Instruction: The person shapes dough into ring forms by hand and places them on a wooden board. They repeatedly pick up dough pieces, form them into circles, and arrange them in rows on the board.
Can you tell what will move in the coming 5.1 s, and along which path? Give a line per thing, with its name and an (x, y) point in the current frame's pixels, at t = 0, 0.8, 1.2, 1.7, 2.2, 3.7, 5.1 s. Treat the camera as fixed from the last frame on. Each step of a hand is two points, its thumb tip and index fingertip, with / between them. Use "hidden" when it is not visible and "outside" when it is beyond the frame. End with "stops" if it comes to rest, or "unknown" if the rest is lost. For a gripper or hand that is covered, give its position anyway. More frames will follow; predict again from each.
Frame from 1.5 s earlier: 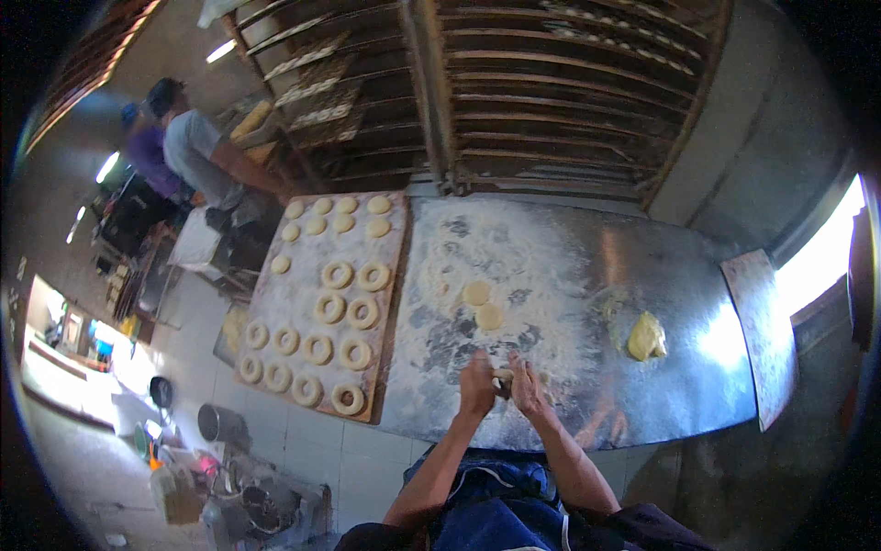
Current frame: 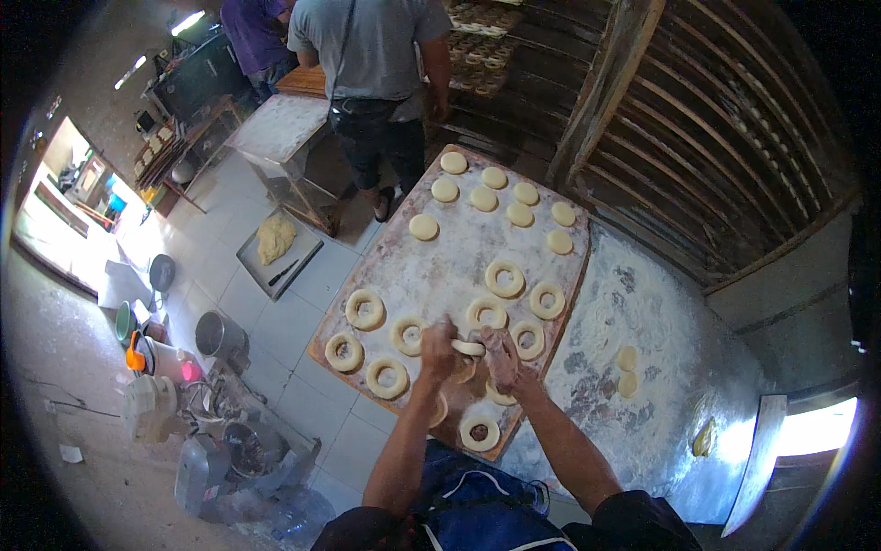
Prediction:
pale dough piece: (468, 347) (441, 300) stops
pale dough piece: (424, 227) (418, 226) (550, 350) (624, 405) (640, 436) (568, 393) (459, 259)
left hand: (450, 322)/(451, 333) (429, 297)/(420, 285) (440, 340)/(436, 334) (623, 413)/(619, 404) (634, 425)/(633, 418) (565, 366)/(560, 382) (431, 236)/(425, 246)
right hand: (478, 339)/(471, 344) (424, 231)/(433, 221) (537, 359)/(547, 347) (617, 414)/(629, 411) (629, 443)/(643, 419) (556, 394)/(558, 381) (469, 261)/(500, 239)

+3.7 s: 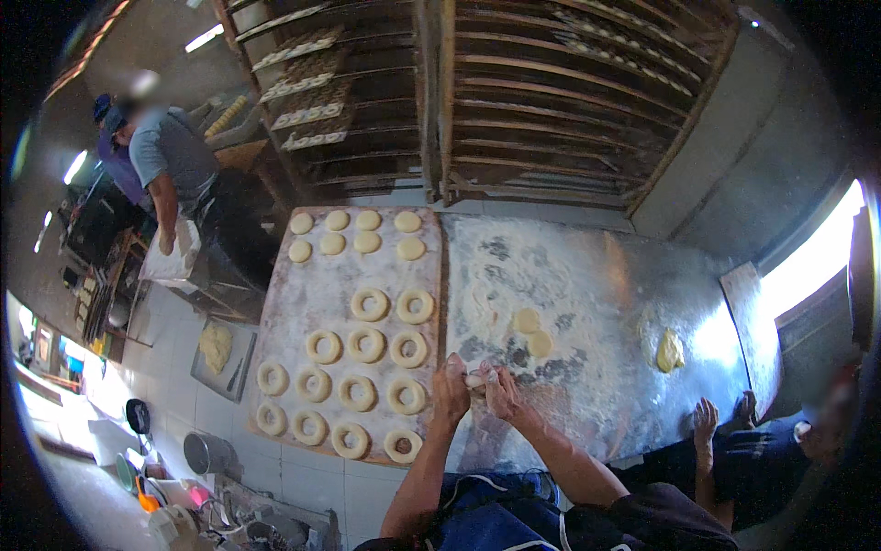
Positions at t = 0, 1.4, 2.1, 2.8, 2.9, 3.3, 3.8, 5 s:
pale dough piece: (476, 379) (324, 305) stops
pale dough piece: (540, 344) (540, 344) (538, 347) (574, 383) (581, 389) (564, 372) (536, 380) (276, 328)
left hand: (454, 357)/(460, 373) (303, 295)/(302, 305) (404, 309)/(393, 294) (565, 378)/(557, 362) (577, 389)/(571, 371) (564, 365)/(556, 366) (520, 363)/(525, 375) (259, 330)/(270, 341)
right hand: (475, 384)/(474, 371) (333, 303)/(352, 272) (541, 353)/(552, 335) (574, 395)/(572, 366) (596, 369)/(581, 357) (569, 360)/(559, 382) (537, 366)/(532, 368) (286, 337)/(292, 319)

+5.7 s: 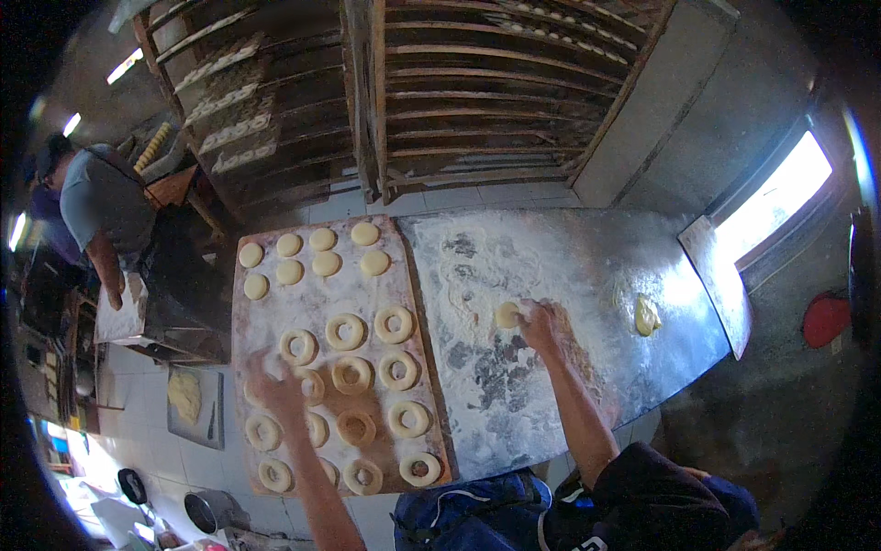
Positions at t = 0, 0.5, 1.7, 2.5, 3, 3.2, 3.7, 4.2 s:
pale dough piece: (508, 315) (519, 353) (553, 383) (453, 387) (278, 357) (261, 346) stops
pale dough piece: (373, 262) (373, 262) (373, 262) (373, 262) (373, 262) (373, 262) (374, 265) (500, 323)
pale dough piece: (326, 263) (326, 263) (326, 263) (326, 263) (326, 263) (326, 263) (316, 273) (452, 321)
left hand: (280, 363)/(268, 352) (514, 361)/(511, 357) (539, 367)/(531, 376) (414, 372)/(428, 384) (254, 361)/(266, 366) (245, 344)/(238, 350) (318, 272)/(308, 266) (453, 325)/(433, 313)
right hand: (519, 316)/(527, 302) (520, 360)/(525, 345) (554, 364)/(546, 386) (464, 356)/(460, 376) (289, 370)/(283, 343) (280, 347)/(286, 309) (374, 274)/(381, 260) (497, 325)/(500, 303)

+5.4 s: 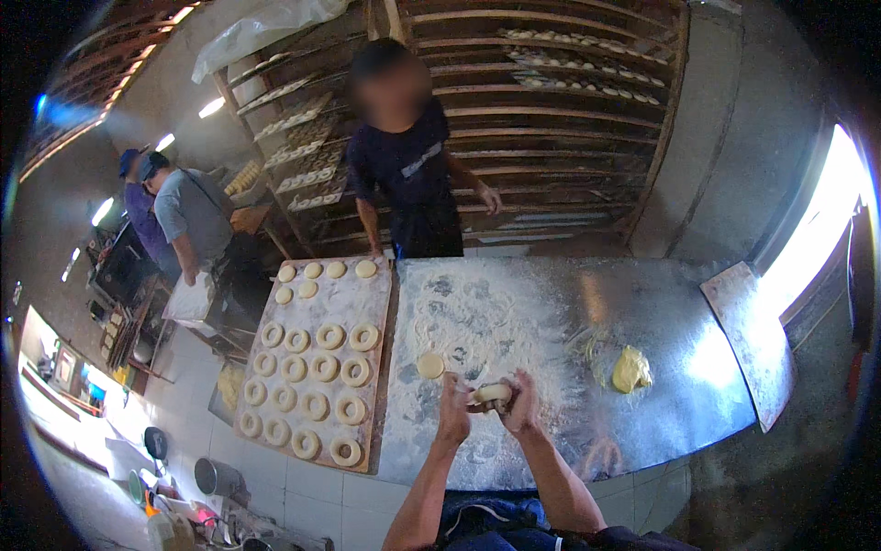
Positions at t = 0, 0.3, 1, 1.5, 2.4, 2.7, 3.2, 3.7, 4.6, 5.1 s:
pale dough piece: (493, 394) (472, 397) (414, 380) (371, 305) (371, 298) stops
pale dough piece: (431, 365) (431, 365) (431, 365) (435, 370) (441, 379) (459, 380) (478, 397) (467, 395) (381, 353) (341, 310)
left hand: (467, 389)/(461, 382) (450, 381)/(460, 392) (409, 362)/(413, 372) (364, 293)/(361, 296) (434, 377)/(436, 372) (455, 384)/(457, 376) (476, 410)/(464, 384) (446, 382)/(456, 393) (355, 329)/(369, 337) (321, 295)/(335, 307)
right hand: (521, 370)/(496, 379) (485, 374)/(475, 398) (422, 363)/(423, 379) (381, 305)/(396, 289) (444, 387)/(461, 372) (463, 392)/(479, 364) (488, 380)/(485, 386) (480, 374)/(469, 394) (392, 334)/(394, 348) (347, 298)/(350, 302)

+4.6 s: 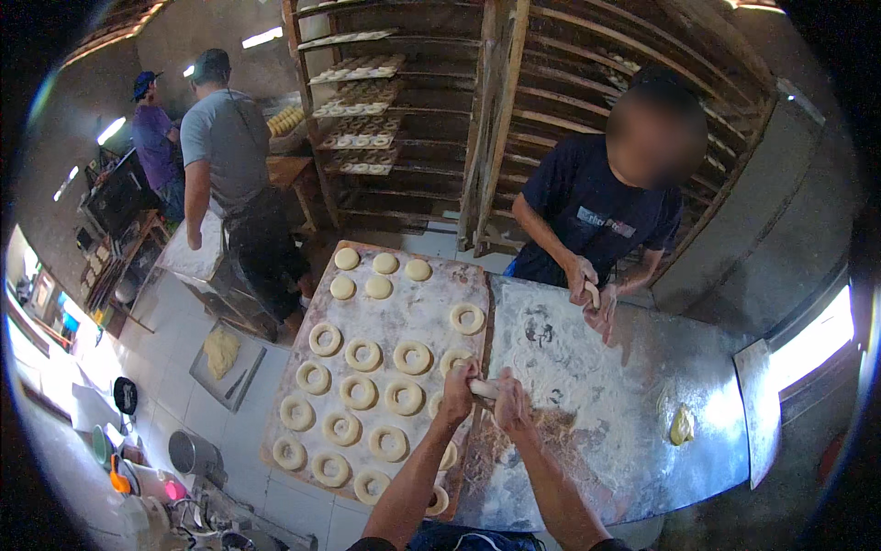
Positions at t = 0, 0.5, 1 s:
pale dough piece: (483, 390) (436, 330) (429, 316)
left hand: (458, 360)/(468, 369) (415, 307)/(427, 325) (418, 312)/(413, 309)
right hand: (506, 373)/(495, 384) (450, 318)/(446, 320) (431, 339)/(441, 316)

